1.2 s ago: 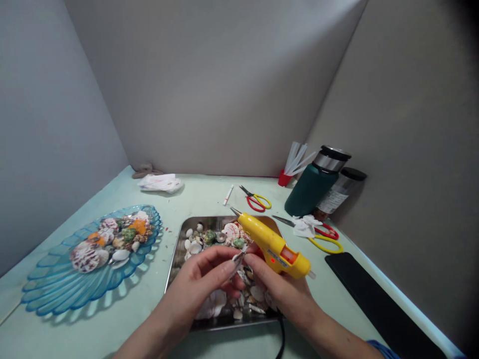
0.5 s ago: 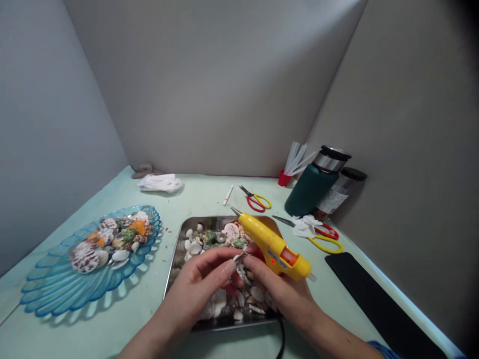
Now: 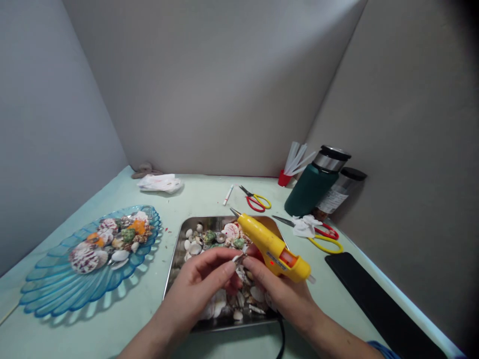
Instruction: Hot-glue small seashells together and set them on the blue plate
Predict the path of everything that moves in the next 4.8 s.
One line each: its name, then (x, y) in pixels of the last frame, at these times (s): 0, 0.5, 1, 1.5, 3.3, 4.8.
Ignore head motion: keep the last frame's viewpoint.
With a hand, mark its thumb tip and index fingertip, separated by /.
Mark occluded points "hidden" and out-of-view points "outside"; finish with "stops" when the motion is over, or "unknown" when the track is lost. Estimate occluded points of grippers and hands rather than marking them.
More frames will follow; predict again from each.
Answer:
yellow hot glue gun: (276, 254) (275, 254) (275, 252) (271, 253) (268, 254) (251, 242)
white ribbed seashell piece: (239, 261) (238, 261) (224, 257) (211, 248) (215, 249) (219, 254)
left hand: (236, 263)/(245, 256) (237, 263)/(244, 257) (222, 247)/(231, 244) (207, 239)/(221, 240) (220, 258)/(219, 242) (222, 263)/(224, 244)
right hand: (247, 257)/(245, 255) (246, 257)/(245, 256) (248, 256)/(246, 253) (244, 259)/(244, 257) (241, 260)/(241, 256) (223, 246)/(226, 261)

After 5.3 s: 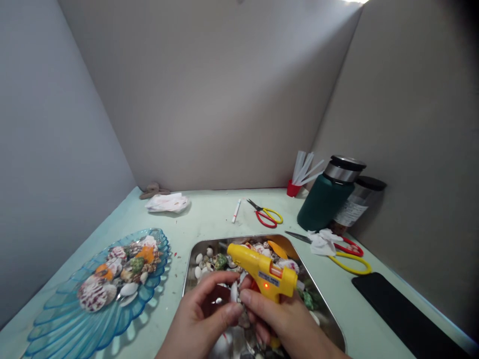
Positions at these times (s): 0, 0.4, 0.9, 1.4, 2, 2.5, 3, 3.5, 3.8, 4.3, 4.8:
yellow hot glue gun: (269, 276) (270, 276) (271, 278) (271, 279) (272, 279) (269, 281) (272, 281) (278, 274) (280, 273) (271, 287) (268, 292)
white ribbed seashell piece: (235, 292) (235, 294) (236, 294) (237, 295) (237, 295) (234, 296) (235, 296) (228, 283) (226, 292) (232, 308) (233, 311)
left hand: (241, 305)/(240, 279) (243, 307)/(240, 280) (244, 307)/(243, 280) (245, 308)/(244, 276) (248, 311)/(251, 284) (245, 312)/(244, 280) (244, 311)/(243, 281) (234, 287)/(233, 264) (225, 279)/(240, 270) (232, 284)/(253, 320) (234, 290)/(248, 329)
right hand: (240, 288)/(242, 300) (240, 290)/(245, 302) (240, 288)/(248, 306) (241, 292)/(246, 306) (240, 291)/(247, 311) (238, 295)/(245, 311) (240, 294)/(245, 313) (248, 282)/(250, 296) (249, 281)/(250, 291) (245, 287)/(243, 295) (244, 301)/(246, 296)

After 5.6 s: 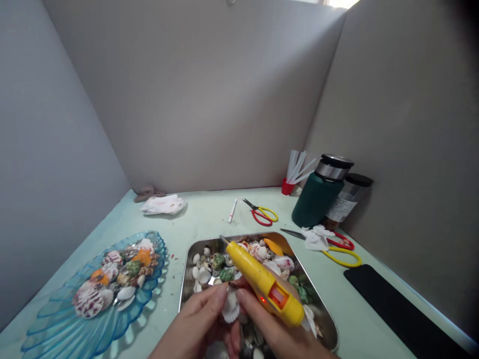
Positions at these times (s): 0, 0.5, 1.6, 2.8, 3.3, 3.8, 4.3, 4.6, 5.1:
yellow hot glue gun: (266, 288) (267, 290) (270, 278) (280, 266) (270, 284) (270, 286) (277, 278) (274, 281) (270, 283)
white ribbed seashell piece: (230, 305) (235, 308) (232, 293) (226, 283) (233, 294) (235, 296) (232, 291) (233, 301) (233, 305)
left hand: (230, 285)/(250, 304) (239, 297)/(255, 309) (240, 307)/(238, 278) (235, 299)/(230, 268) (242, 309)/(237, 278) (243, 312)/(239, 286) (237, 292)/(245, 278) (236, 288)/(246, 291) (236, 288)/(242, 308)
right hand: (245, 294)/(240, 285) (242, 293)/(242, 299) (244, 286)/(240, 284) (256, 274)/(255, 268) (247, 296)/(245, 290) (247, 299)/(242, 296) (252, 287)/(247, 285) (250, 290)/(245, 288) (249, 293)/(245, 290)

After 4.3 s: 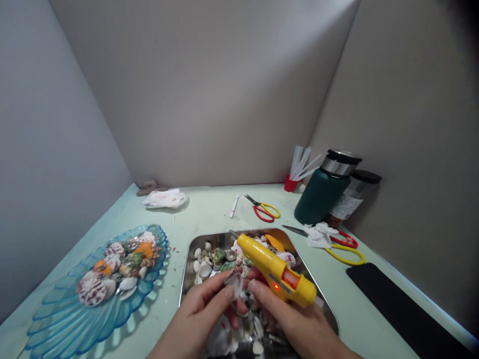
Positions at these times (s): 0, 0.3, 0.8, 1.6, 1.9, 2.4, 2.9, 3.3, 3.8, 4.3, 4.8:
yellow hot glue gun: (279, 273) (276, 276) (272, 278) (273, 282) (274, 282) (275, 281) (275, 283) (274, 281) (276, 282) (279, 271) (277, 275)
white ribbed seashell piece: (234, 285) (235, 295) (234, 299) (236, 303) (236, 304) (230, 296) (230, 295) (228, 294) (225, 287) (219, 286) (219, 288)
left hand: (239, 286)/(246, 273) (237, 282)/(248, 286) (238, 282)/(242, 302) (242, 287)/(247, 315) (243, 288)/(248, 317) (237, 283)/(244, 293) (236, 283)/(244, 297) (233, 280)/(239, 298) (230, 278)/(236, 284) (228, 273)/(232, 276) (227, 274)/(228, 287)
right hand: (253, 281)/(249, 279) (252, 284)/(246, 283) (251, 287)/(246, 284) (250, 287)/(249, 296) (252, 290)/(250, 296) (251, 286)/(247, 293) (251, 291)/(249, 298) (254, 287)/(249, 285) (253, 291)/(248, 289) (253, 280)/(251, 278) (253, 284)/(250, 281)

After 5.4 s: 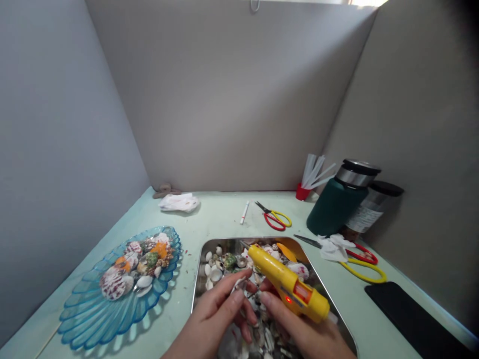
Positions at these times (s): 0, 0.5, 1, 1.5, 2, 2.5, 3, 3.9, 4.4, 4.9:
yellow hot glue gun: (290, 286) (288, 286) (288, 289) (288, 291) (288, 293) (288, 294) (291, 297) (289, 304) (287, 302) hidden
white ribbed seashell piece: (240, 288) (250, 300) (251, 300) (252, 300) (251, 300) (252, 300) (252, 301) (255, 318) (255, 318) (235, 286)
left hand: (245, 289)/(254, 274) (258, 318)/(260, 281) (257, 314)/(261, 282) (261, 312)/(260, 288) (262, 317)/(257, 287) (261, 314)/(260, 287) (260, 310)/(265, 290) (257, 306)/(272, 301) (254, 304)/(270, 300) (233, 275)/(244, 265)
right hand: (266, 294)/(262, 287) (267, 295)/(263, 296) (265, 297)/(259, 296) (266, 297)/(260, 293) (266, 301)/(259, 295) (264, 302)/(258, 294) (268, 303)/(268, 308) (265, 303)/(266, 307) (265, 305)/(266, 300) unknown

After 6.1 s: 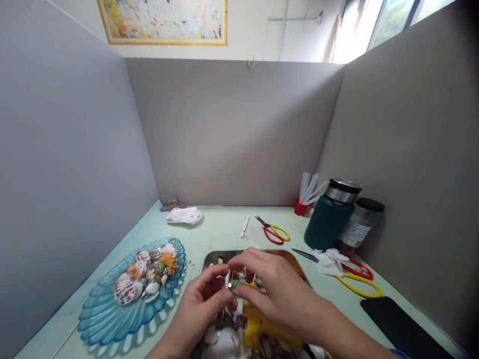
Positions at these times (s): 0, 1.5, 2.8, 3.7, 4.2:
left hand: (233, 288)/(233, 270) (229, 279)/(245, 285) (226, 279)/(242, 272) (227, 284)/(236, 271) (229, 286)/(232, 269)
right hand: (239, 287)/(230, 275) (238, 275)/(238, 282) (239, 270)/(233, 279) (238, 273)/(230, 273) (238, 271)/(234, 276)

